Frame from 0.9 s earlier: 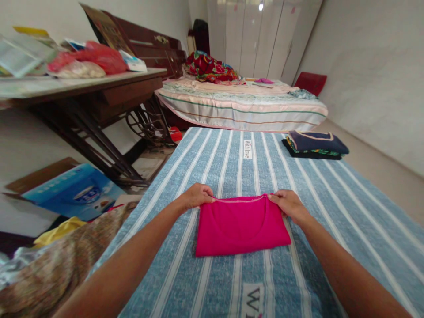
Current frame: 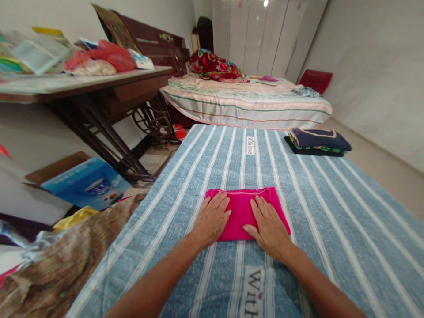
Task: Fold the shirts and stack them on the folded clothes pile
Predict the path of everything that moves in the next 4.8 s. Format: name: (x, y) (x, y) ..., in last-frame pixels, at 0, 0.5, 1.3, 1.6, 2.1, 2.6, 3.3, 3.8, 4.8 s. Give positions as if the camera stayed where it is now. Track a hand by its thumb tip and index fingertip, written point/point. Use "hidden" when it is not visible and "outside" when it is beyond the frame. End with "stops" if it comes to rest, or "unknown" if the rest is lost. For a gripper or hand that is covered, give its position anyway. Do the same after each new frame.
left hand: (228, 211)/(231, 199) (242, 207)/(241, 194) (271, 196)/(275, 192) (268, 198)/(276, 192) (270, 205)/(277, 195) (269, 200)/(275, 192) (263, 193)/(270, 187) (262, 189)/(266, 179) (225, 225)/(224, 207)
right hand: (245, 225)/(251, 202) (244, 223)/(250, 201) (261, 219)/(269, 201) (259, 221)/(269, 204) (263, 209)/(270, 189) (259, 209)/(269, 191) (252, 209)/(266, 190) (250, 208)/(263, 191) (254, 212)/(263, 194)

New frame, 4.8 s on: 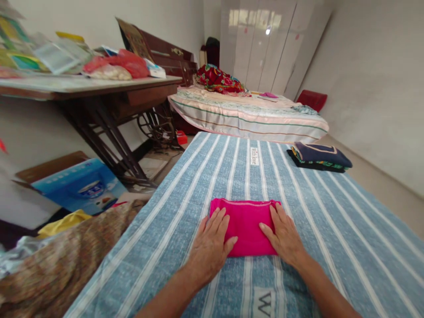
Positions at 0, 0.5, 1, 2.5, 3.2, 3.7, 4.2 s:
left hand: (232, 238)/(230, 217) (233, 241)/(234, 224) (234, 240)/(235, 227) (229, 234)/(218, 209) (230, 238)/(221, 214) (228, 227)/(220, 210) (219, 219)/(220, 208)
right hand: (261, 224)/(269, 206) (243, 208)/(240, 205) (216, 205)/(218, 205) (209, 198)/(213, 200) (218, 204)/(216, 207) stops

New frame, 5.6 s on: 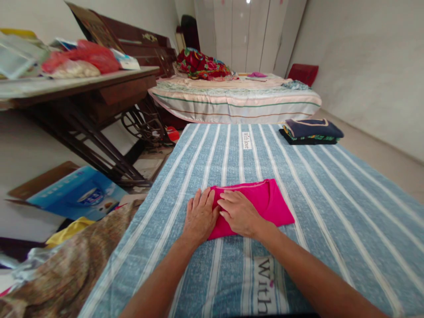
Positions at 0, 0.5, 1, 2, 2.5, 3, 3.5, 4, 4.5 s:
left hand: (214, 207)/(213, 192) (214, 207)/(212, 192) (215, 207)/(212, 192) (216, 207)/(213, 191) (215, 206)/(214, 190) (226, 202)/(226, 187) (240, 205)/(234, 188) stops
right hand: (222, 212)/(218, 208) (218, 216)/(216, 201) (226, 212)/(217, 201) (240, 203)/(236, 191) (240, 201)/(236, 191) (240, 200)/(236, 190) (242, 193)/(235, 190) (248, 192)/(247, 190) (247, 194)/(248, 187)

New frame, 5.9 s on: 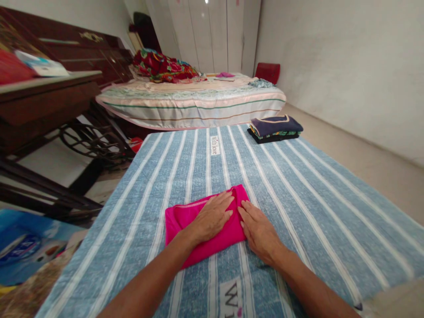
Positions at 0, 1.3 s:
left hand: (230, 212)/(234, 198) (237, 204)/(242, 193)

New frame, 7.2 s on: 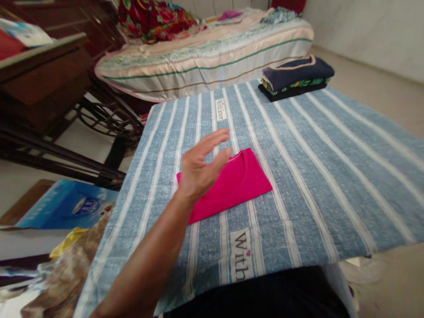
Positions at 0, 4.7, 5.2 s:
left hand: (228, 155)/(232, 141) (172, 208)/(169, 187) (207, 190)/(194, 175)

